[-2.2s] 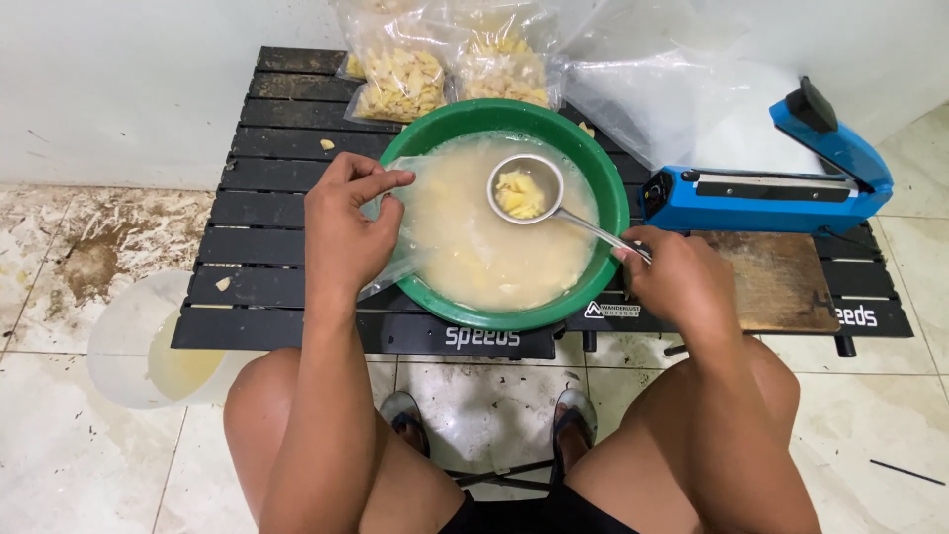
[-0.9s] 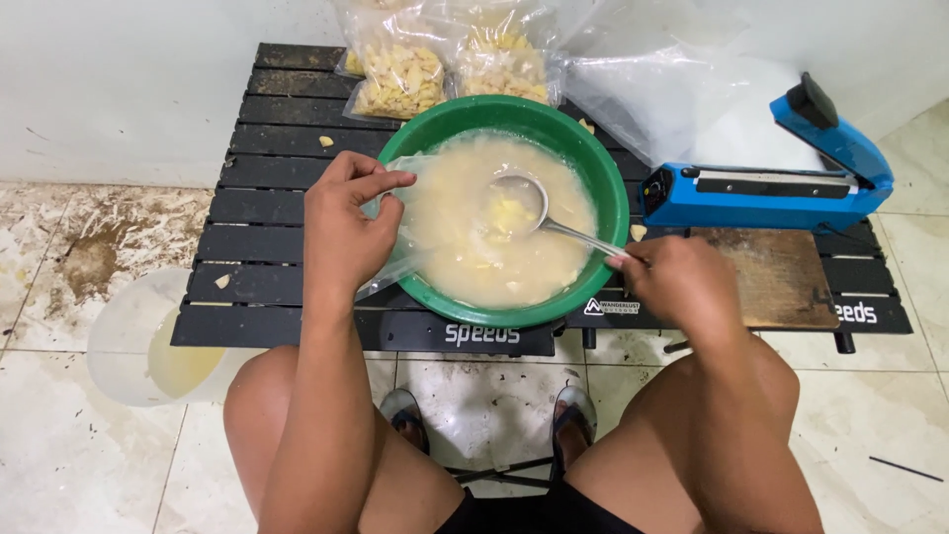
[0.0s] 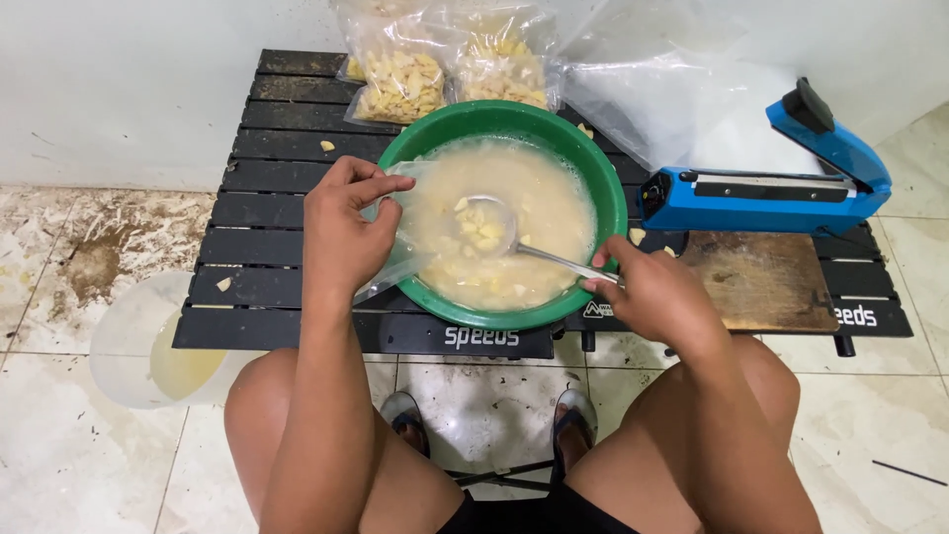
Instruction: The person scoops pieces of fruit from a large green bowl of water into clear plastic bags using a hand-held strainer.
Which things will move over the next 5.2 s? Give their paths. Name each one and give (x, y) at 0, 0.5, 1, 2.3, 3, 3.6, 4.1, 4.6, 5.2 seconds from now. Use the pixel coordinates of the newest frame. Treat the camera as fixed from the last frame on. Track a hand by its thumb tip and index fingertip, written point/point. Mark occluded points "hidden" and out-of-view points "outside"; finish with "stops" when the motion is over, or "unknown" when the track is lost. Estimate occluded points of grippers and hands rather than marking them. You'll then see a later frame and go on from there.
metal hand-held strainer: (515, 246) (501, 251) (493, 242) (500, 270) (519, 239) (536, 224) (538, 220) (526, 221) (527, 224)
right hand: (602, 290)/(603, 269) (591, 292)/(593, 271) (574, 288)/(578, 275) (585, 298)/(593, 298) (603, 276)/(609, 278) (614, 266)/(621, 264) (615, 265)/(620, 259) (608, 260)/(611, 241) (605, 263)/(601, 247)

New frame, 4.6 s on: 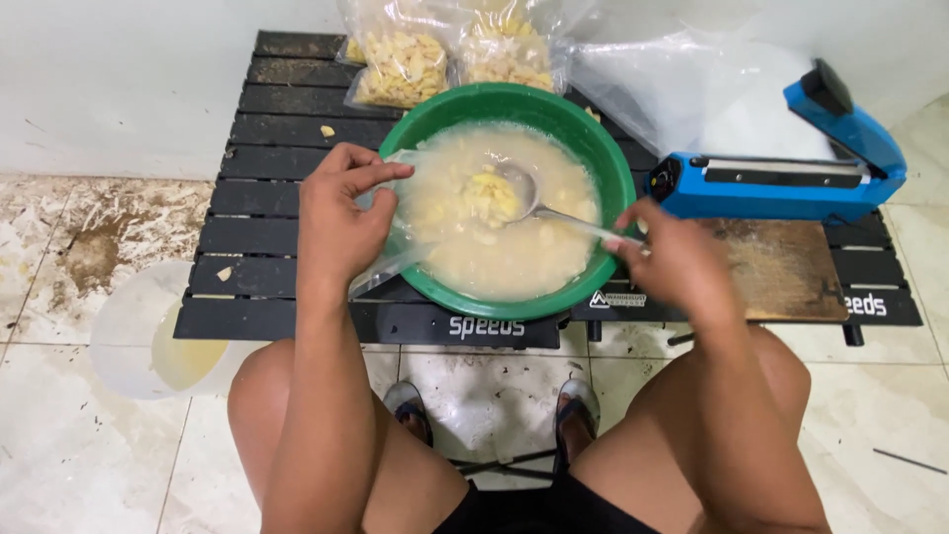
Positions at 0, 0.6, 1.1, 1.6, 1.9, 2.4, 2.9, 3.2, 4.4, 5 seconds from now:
metal hand-held strainer: (535, 209) (536, 212) (540, 206) (552, 206) (551, 201) (554, 200) (557, 196) (545, 202) (539, 232) (547, 204)
left hand: (380, 198)/(412, 173) (377, 195)/(411, 169) (379, 196)/(411, 170) (374, 192)/(398, 155) stops
right hand: (619, 250)/(622, 231) (615, 254)/(611, 237) (616, 254)/(619, 235) (631, 249)/(636, 234) (626, 253)/(628, 242) (640, 248)/(635, 239) (648, 246)/(646, 237) (628, 253)/(626, 245) (624, 277)/(625, 277) (622, 263)/(614, 254)

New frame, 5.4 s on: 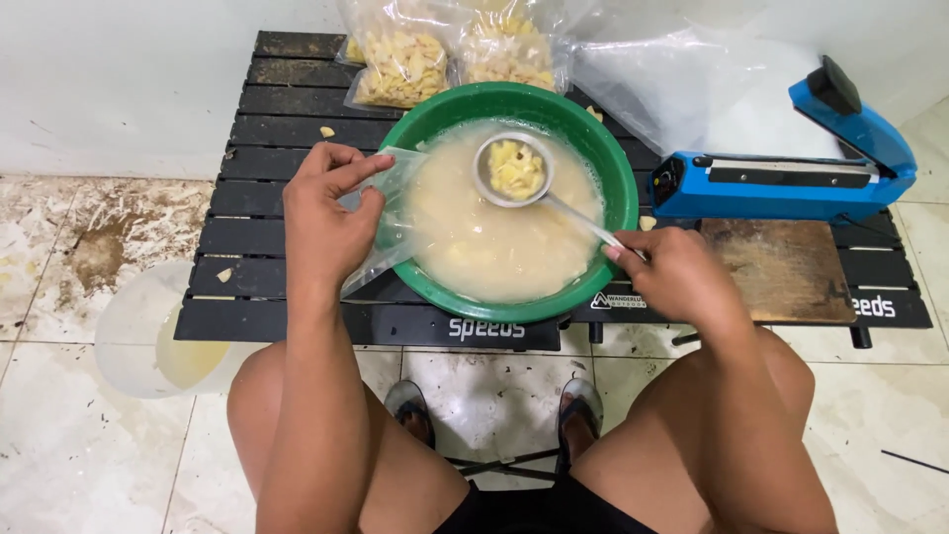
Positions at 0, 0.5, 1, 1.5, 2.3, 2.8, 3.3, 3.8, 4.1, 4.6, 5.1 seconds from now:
metal hand-held strainer: (544, 196) (535, 199) (535, 199) (504, 205) (509, 220) (509, 221) (512, 219) (509, 222) (523, 204) (536, 198) (538, 194)
right hand: (616, 258)/(609, 245) (614, 259)/(606, 246) (611, 261)/(601, 248) (549, 306)/(543, 301) (538, 307)/(526, 292) (535, 311)/(525, 292) (548, 303)/(527, 293) (553, 298)/(531, 291) (559, 287)/(538, 280) (569, 283)/(548, 277) (574, 276)/(552, 269)

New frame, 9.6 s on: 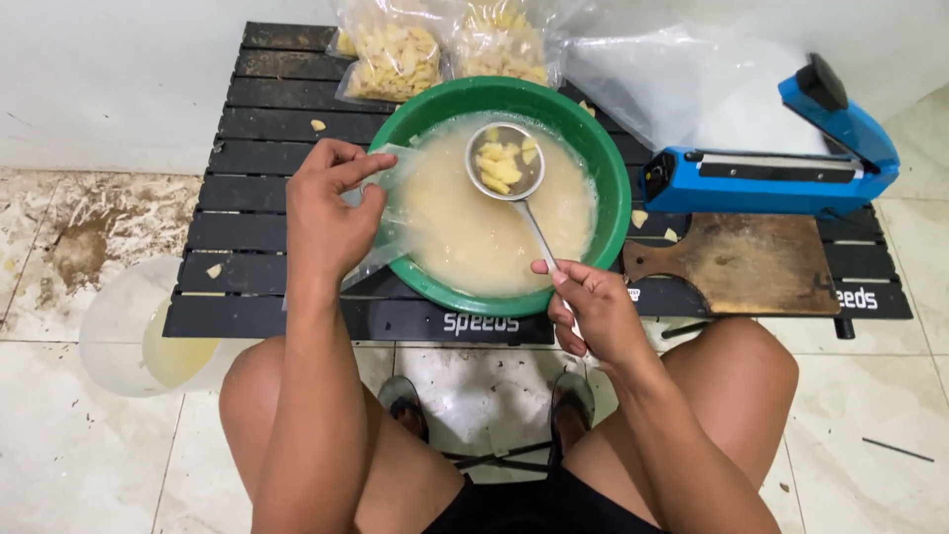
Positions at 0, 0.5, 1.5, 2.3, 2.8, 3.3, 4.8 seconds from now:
metal hand-held strainer: (519, 202) (531, 195) (534, 203) (533, 208) (543, 204) stops
left hand: (366, 193)/(391, 157) (366, 192)/(391, 156) (366, 197)/(374, 144) stops
right hand: (561, 275)/(539, 265) (569, 271)/(547, 260) (586, 282)/(565, 260) (596, 283)/(576, 259) (598, 282)/(578, 255) (594, 289)/(576, 258) (592, 282)/(578, 247)

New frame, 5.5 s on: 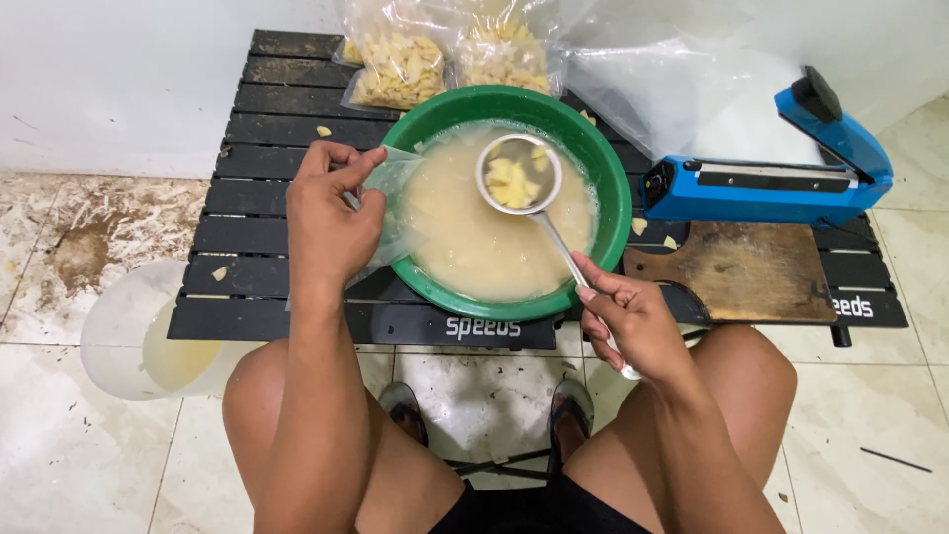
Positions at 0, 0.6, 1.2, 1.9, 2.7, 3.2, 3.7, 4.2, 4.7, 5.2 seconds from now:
metal hand-held strainer: (538, 214) (534, 214) (537, 214) (536, 212) (526, 210) (531, 211) (500, 220) (501, 226) (520, 226) (540, 218)
clear plastic bag: (385, 217) (388, 216) (388, 215) (390, 220) (356, 220) (356, 223) (361, 220) (350, 226) (358, 234) (346, 220)
left hand: (363, 197)/(379, 146) (365, 196)/(381, 145) (367, 194)/(383, 143) (370, 196)/(385, 144) (398, 205)/(418, 183) (403, 199)/(419, 155) (396, 194)/(405, 148) (384, 221)/(391, 166) (351, 206)/(374, 208) (383, 180)/(373, 184)
right hand: (587, 293)/(573, 254) (591, 291)/(576, 253) (586, 295)/(572, 256) (588, 295)/(572, 255) (588, 291)/(570, 249) (596, 296)/(575, 253) (579, 306)/(547, 262) (598, 285)/(555, 256) (633, 280)/(583, 246) (648, 262)/(603, 243)

